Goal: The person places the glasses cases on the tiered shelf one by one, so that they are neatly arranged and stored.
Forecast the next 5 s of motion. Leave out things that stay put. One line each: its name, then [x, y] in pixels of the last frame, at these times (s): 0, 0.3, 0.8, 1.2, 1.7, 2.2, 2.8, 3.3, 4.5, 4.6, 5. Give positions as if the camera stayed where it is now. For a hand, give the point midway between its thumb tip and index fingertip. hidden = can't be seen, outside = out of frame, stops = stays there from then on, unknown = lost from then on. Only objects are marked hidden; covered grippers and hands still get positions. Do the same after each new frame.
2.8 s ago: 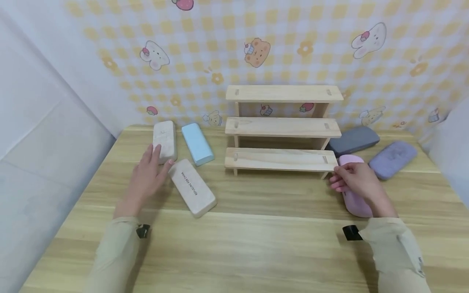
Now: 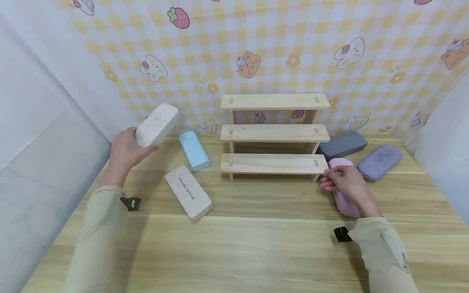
white glasses case: [157, 125] [169, 114] [196, 102] [210, 97] [225, 96] [234, 96] [247, 95] stops
left hand: [142, 139] [153, 127] [178, 109] [193, 102] [207, 98] [217, 94] [231, 93] [233, 94] [214, 98] [207, 104] [182, 144]

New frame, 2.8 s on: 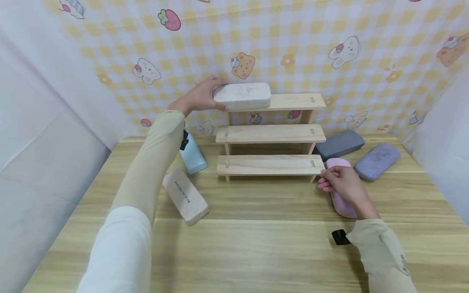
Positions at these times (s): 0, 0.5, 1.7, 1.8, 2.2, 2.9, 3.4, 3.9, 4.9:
left hand: [225, 95] [227, 95] [208, 100] [200, 107] [176, 148] [168, 183] [170, 183] [172, 185] [169, 195]

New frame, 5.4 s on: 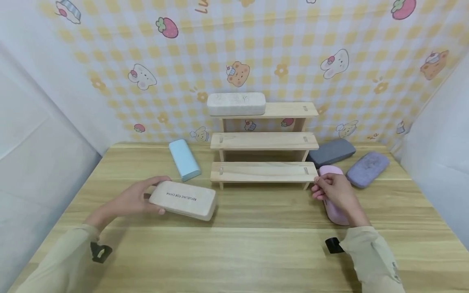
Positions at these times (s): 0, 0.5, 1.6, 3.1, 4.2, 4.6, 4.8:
beige glasses case with lettering: [182, 200] [202, 187] [278, 119] [301, 93] [297, 102] stops
left hand: [164, 196] [179, 187] [250, 121] [283, 90] [278, 100] [276, 104] [275, 105]

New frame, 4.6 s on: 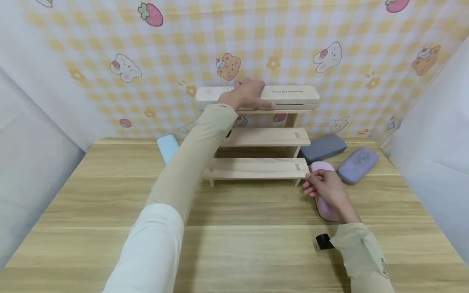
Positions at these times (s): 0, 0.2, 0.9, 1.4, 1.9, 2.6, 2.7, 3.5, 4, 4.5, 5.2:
light blue glasses case: [169, 151] [169, 151] [169, 151] [169, 151] [169, 151] [169, 151] [169, 151] [169, 151] [170, 160] [171, 162] [176, 173]
left hand: [267, 99] [267, 100] [267, 99] [264, 79] [227, 83] [172, 116] [167, 124] [155, 145] [160, 144] [155, 150] [159, 168]

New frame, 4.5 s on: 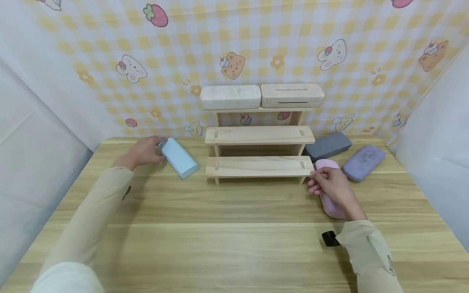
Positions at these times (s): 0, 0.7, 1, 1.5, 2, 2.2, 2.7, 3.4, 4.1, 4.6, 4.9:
light blue glasses case: [179, 158] [183, 169] [182, 172] [182, 175] [171, 173] [168, 169] [165, 158] [194, 141] [221, 133] [229, 133] [231, 132]
left hand: [161, 149] [165, 167] [162, 173] [163, 177] [151, 176] [148, 174] [144, 163] [172, 145] [199, 134] [207, 133] [209, 132]

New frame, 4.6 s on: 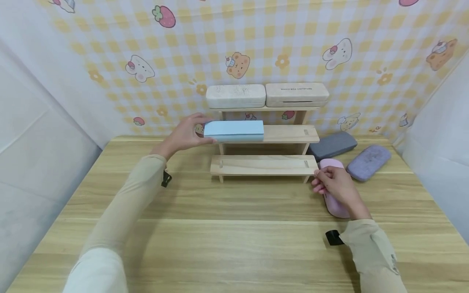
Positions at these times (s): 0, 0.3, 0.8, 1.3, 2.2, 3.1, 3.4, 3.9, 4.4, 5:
left hand: [213, 131] [214, 130] [217, 130] [216, 130] [207, 133] [215, 175] stops
right hand: [314, 174] [315, 174] [315, 174] [315, 174] [315, 174] [315, 173] [315, 174] [315, 174] [315, 174] [330, 167]

